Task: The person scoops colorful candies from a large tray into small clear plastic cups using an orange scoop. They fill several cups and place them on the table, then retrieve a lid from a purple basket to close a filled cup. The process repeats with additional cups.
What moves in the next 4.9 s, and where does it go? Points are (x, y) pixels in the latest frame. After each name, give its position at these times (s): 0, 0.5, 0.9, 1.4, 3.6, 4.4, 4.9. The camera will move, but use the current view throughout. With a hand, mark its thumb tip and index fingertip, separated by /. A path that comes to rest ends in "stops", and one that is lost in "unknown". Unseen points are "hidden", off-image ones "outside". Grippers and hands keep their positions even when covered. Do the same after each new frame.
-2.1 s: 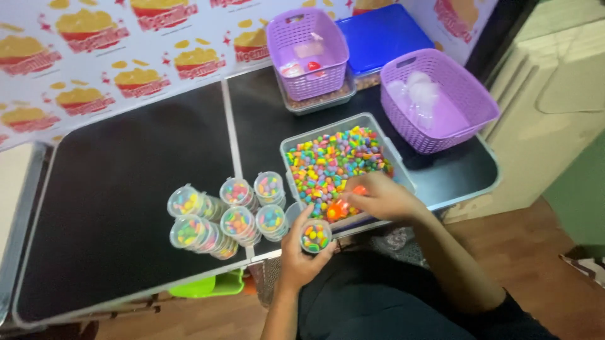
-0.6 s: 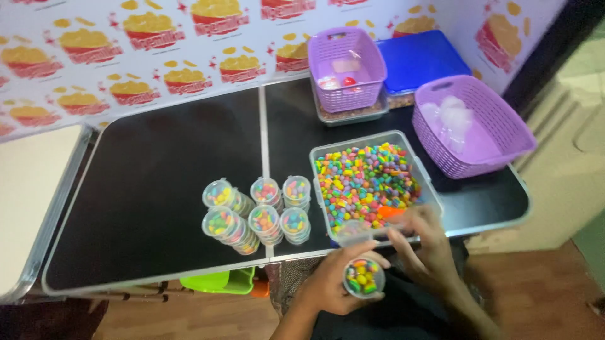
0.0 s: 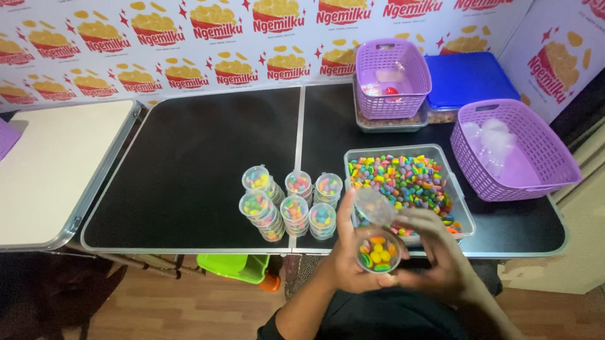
small clear lidded cup: (378, 253) (384, 223) (391, 227) (386, 229) (252, 167) stops
left hand: (394, 279)/(349, 191) (400, 254)/(388, 200) (394, 242)/(386, 212) (394, 251)/(389, 216) (394, 278)/(400, 276) (391, 277)/(398, 276) (385, 274)/(391, 273)
right hand: (389, 276)/(399, 220) (385, 238)/(396, 222) (387, 235)/(401, 219) (390, 227)/(392, 223) unknown

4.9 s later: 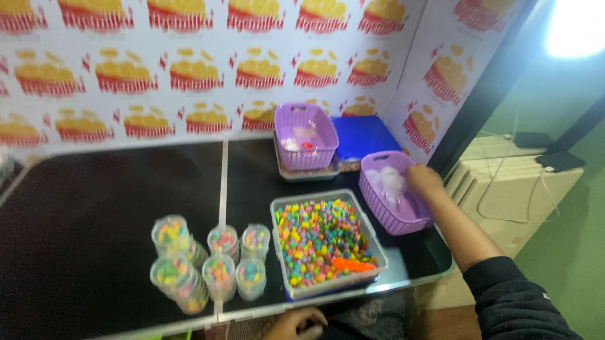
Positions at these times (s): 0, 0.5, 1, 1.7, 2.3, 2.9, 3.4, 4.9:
orange scoop: (353, 264) (353, 264) (353, 264) (353, 264) (353, 264) (353, 264) (358, 267) (358, 241)
small clear lidded cup: hidden (408, 187) (410, 186) (416, 180) (326, 295) (329, 290) (309, 278) (300, 295)
left hand: (323, 326)/(328, 323) (325, 328)/(330, 329) (323, 321)/(330, 320) (322, 321)/(329, 319) (339, 338)/(340, 316) (342, 306)/(328, 270) (328, 284)/(305, 263) (319, 307)/(296, 279)
right hand: (411, 178)/(408, 177) (418, 181)/(417, 183) (420, 177)/(420, 179) (427, 171)/(429, 175) (355, 283)/(346, 280) (335, 298)/(333, 290) (358, 269)/(363, 264) (360, 245)/(356, 240)

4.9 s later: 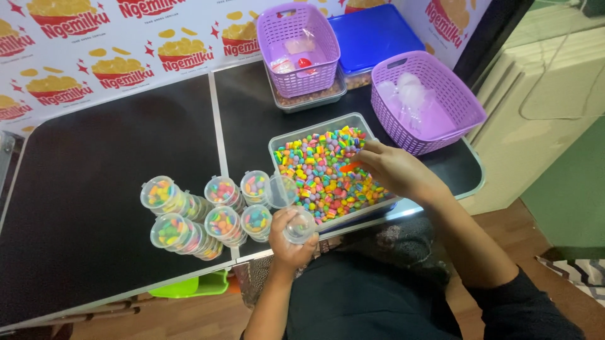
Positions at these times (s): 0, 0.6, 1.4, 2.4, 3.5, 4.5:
orange scoop: (355, 165) (356, 176) (322, 185) (341, 183) (346, 163) (371, 179)
right hand: (360, 169)/(355, 164) (359, 174)/(358, 176) (321, 183)/(324, 182) (338, 182)/(337, 182) (348, 166)/(346, 165) (371, 179)/(369, 179)

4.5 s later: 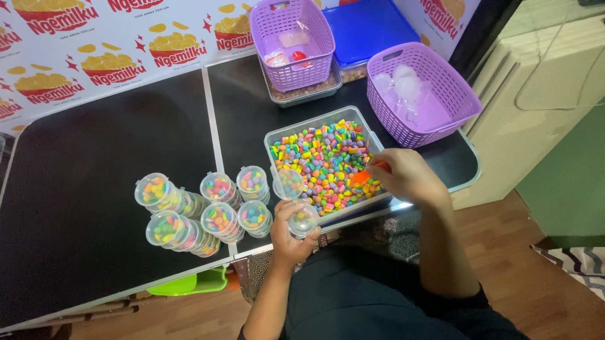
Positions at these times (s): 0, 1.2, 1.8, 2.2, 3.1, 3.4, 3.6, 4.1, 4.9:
orange scoop: (371, 171) (354, 162) (346, 164) (344, 171) (345, 171) (346, 172) (346, 169) (347, 167) (321, 204)
right hand: (370, 171)/(369, 170) (354, 165)/(354, 164) (349, 165)/(349, 165) (346, 169)/(345, 171) (347, 169)/(345, 170) (347, 169)/(345, 172) (349, 166)/(349, 171) (346, 164)/(348, 168) (323, 205)/(318, 201)

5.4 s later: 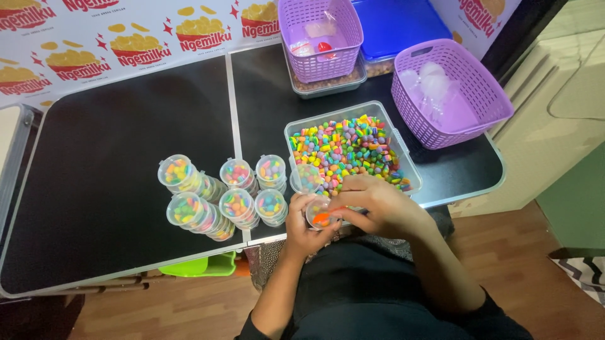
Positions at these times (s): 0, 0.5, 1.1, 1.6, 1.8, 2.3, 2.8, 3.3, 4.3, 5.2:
orange scoop: (333, 215) (342, 202) (348, 168) (327, 169) (336, 172) (355, 161) (351, 166) (346, 160) (340, 164) (335, 208)
left hand: (340, 223)/(313, 199) (342, 224)/(311, 197) (342, 225)/(303, 215) (343, 226)/(308, 211) (343, 225)/(309, 208) (342, 224)/(310, 205) (339, 225)/(310, 204) (340, 225)/(313, 203) (339, 223)/(313, 201) (343, 224)/(312, 195)
right hand: (333, 213)/(332, 212) (346, 200)/(342, 198) (352, 169)/(352, 166) (334, 171)/(341, 176) (337, 172)/(348, 182) (355, 166)/(355, 163) (356, 169)/(353, 170) (355, 164)/(353, 170) (347, 165)/(349, 170) (335, 208)/(340, 213)

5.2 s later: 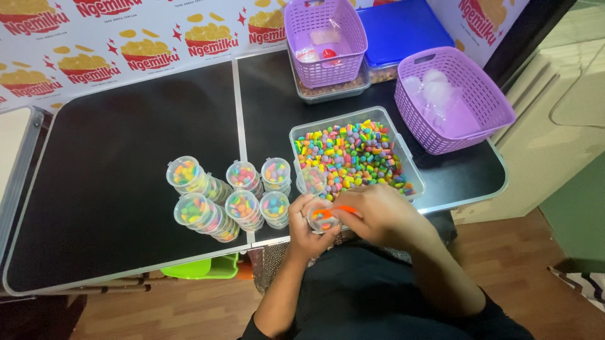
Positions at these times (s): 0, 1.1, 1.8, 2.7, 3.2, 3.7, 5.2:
right hand: (337, 209)/(342, 215) (336, 214)/(345, 218) (334, 209)/(335, 207) (337, 213)/(349, 218) (334, 214)/(342, 217) (337, 205)/(346, 209) (333, 211)/(353, 221)

